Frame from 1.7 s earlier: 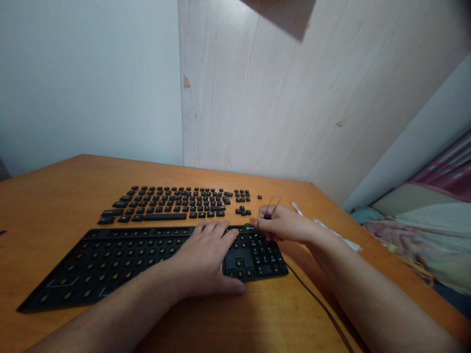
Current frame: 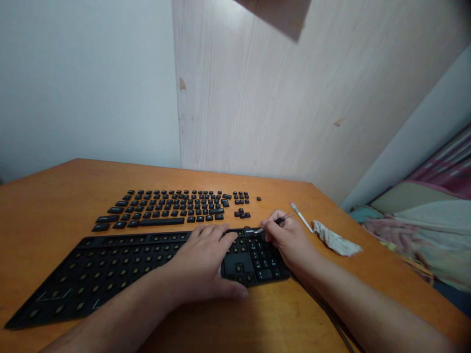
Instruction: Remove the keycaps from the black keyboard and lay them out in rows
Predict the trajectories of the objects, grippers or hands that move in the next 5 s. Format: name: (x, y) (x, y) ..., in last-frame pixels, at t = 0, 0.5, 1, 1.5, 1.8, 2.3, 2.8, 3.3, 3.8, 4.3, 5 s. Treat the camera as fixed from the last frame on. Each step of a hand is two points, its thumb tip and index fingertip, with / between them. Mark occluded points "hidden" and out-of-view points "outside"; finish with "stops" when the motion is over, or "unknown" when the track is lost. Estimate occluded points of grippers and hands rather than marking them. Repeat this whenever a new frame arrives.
wire keycap puller with black handle: (278, 222) (270, 233) (266, 238) (259, 249) (275, 214) (274, 198) (271, 197) (271, 197) (271, 197) (281, 193) (285, 217)
small black keycap: (258, 234) (243, 243) (238, 239) (239, 241) (259, 210) (265, 199) stops
left hand: (244, 296)/(238, 238) (246, 250)/(250, 245) (244, 243)/(238, 238) (241, 241)/(239, 237) (238, 238)/(238, 232) (237, 245)/(238, 241) (237, 248)/(238, 242) (237, 249)/(238, 242) stops
right hand: (263, 221)/(269, 229) (251, 233)/(257, 241) (255, 240)/(245, 231) (245, 250)/(240, 242) (262, 216)/(260, 212) (266, 202)/(267, 202) (264, 201)/(263, 201) (263, 202)/(263, 201) (263, 202)/(263, 201) (271, 192)/(269, 198) (268, 220)/(276, 226)

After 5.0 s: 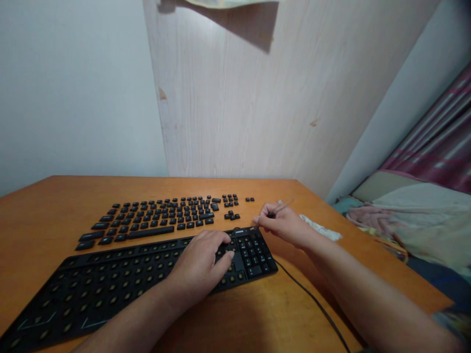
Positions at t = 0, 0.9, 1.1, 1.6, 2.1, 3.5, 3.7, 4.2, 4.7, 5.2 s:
wire keycap puller with black handle: (271, 215) (261, 226) (261, 225) (266, 220) (264, 225) (267, 222) (262, 229) (253, 237) (246, 243) (263, 210)
small black keycap: (254, 234) (254, 234) (254, 234) (254, 234) (253, 237) (242, 233) (232, 236) (225, 242) (224, 243) (248, 210)
left hand: (230, 253)/(231, 246) (231, 255)/(232, 247) (231, 255)/(232, 248) (230, 257)/(232, 249) (231, 258)/(231, 251) (233, 252)/(234, 241) (237, 249)/(236, 237) (233, 247)/(230, 238) (230, 242)/(227, 233) (226, 238)/(224, 230)
right hand: (255, 220)/(263, 224) (250, 233)/(256, 235) (250, 231)/(253, 232) (254, 227)/(261, 229) (254, 231)/(259, 233) (253, 220)/(261, 231) (246, 228)/(254, 238) (237, 238)/(238, 242) (235, 249)/(229, 240) (253, 214)/(251, 211)

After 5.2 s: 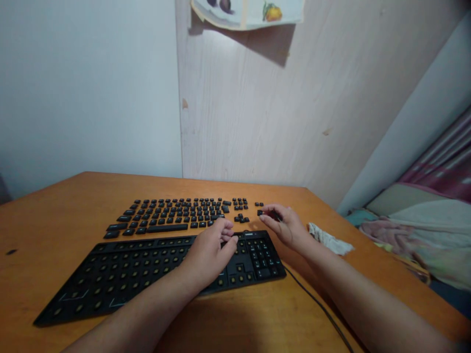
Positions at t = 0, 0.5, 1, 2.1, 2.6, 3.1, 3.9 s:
wire keycap puller with black handle: (274, 215) (277, 202) (274, 202) (279, 200) (288, 217) (286, 223) (274, 232)
small black keycap: (260, 213) (270, 203) stops
left hand: (237, 238)/(236, 231) (234, 244)/(233, 237) (233, 246)/(233, 239) (233, 248)/(233, 241) (236, 248)/(234, 243) stops
right hand: (263, 218)/(261, 214) (269, 206)/(270, 206) (268, 206)/(266, 205) (270, 200)/(268, 202) (274, 222)/(276, 222) (271, 222)/(277, 234) (262, 233)/(269, 243)

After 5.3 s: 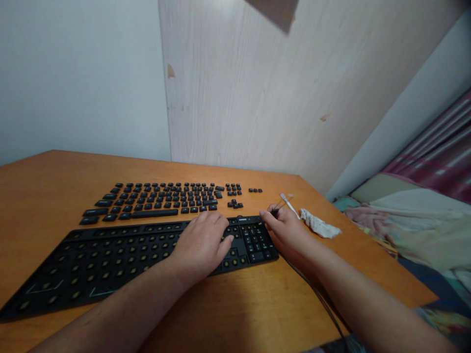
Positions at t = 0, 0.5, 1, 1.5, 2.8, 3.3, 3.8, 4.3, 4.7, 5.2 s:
wire keycap puller with black handle: (274, 212) (285, 205) (272, 216) (268, 221) (262, 217) (279, 196) (277, 188) (272, 188) stops
small black keycap: (263, 225) (263, 217) (245, 229) (240, 227) (247, 212) (269, 192) (270, 188) (267, 188) (270, 189) (266, 189)
left hand: (232, 237)/(228, 232) (231, 236)/(228, 231) (250, 237)/(249, 229) (242, 231)/(239, 227) (227, 202)/(223, 197) (211, 171)/(212, 177) (233, 253)/(229, 222) (230, 270)/(224, 221) (230, 271)/(224, 222) (226, 271)/(224, 226)
right hand: (261, 213)/(266, 222) (271, 202)/(274, 215) (257, 216)/(259, 226) (256, 222)/(248, 216) (251, 220)/(248, 215) (269, 195)/(268, 194) (271, 192)/(271, 191) (266, 191)/(267, 191) (270, 192)/(271, 191) (267, 192)/(266, 191)

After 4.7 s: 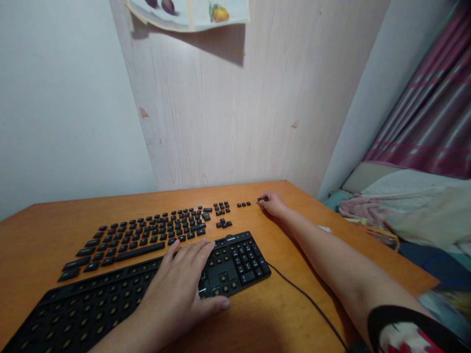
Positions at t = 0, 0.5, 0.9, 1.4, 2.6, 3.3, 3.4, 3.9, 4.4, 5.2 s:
wire keycap puller with black handle: (266, 198) (262, 198) (261, 199) (260, 200) (260, 200) (271, 191) (268, 198) (250, 236) (246, 242) (245, 243)
right hand: (260, 203)/(261, 202) (257, 204)/(257, 202) (256, 205)/(256, 203) (257, 205)/(255, 204) (256, 205)/(255, 203) (261, 191)/(262, 197) (257, 199)/(259, 202) (235, 244)/(238, 250) (234, 249)/(235, 254) (233, 249)/(237, 255)

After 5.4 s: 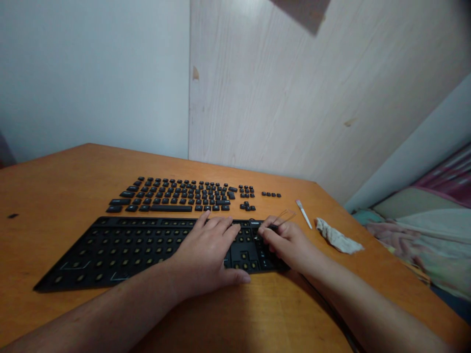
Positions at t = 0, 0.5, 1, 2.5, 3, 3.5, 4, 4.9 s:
wire keycap puller with black handle: (273, 227) (271, 230) (269, 228) (268, 239) (262, 244) (268, 233) (270, 216) (272, 199)
small black keycap: (259, 241) (259, 241) (257, 241) (241, 234) (242, 237) (251, 225) (257, 211) (264, 197)
left hand: (249, 280)/(241, 230) (249, 280)/(240, 231) (249, 279)/(239, 234) (247, 236)/(245, 232) (244, 240)/(240, 225) (247, 236)/(240, 221) (240, 238)/(240, 227) (240, 242)/(240, 229)
right hand: (259, 229)/(261, 236) (259, 232)/(260, 239) (257, 230)/(258, 237) (255, 242)/(246, 238) (249, 247)/(245, 237) (256, 234)/(253, 227) unknown

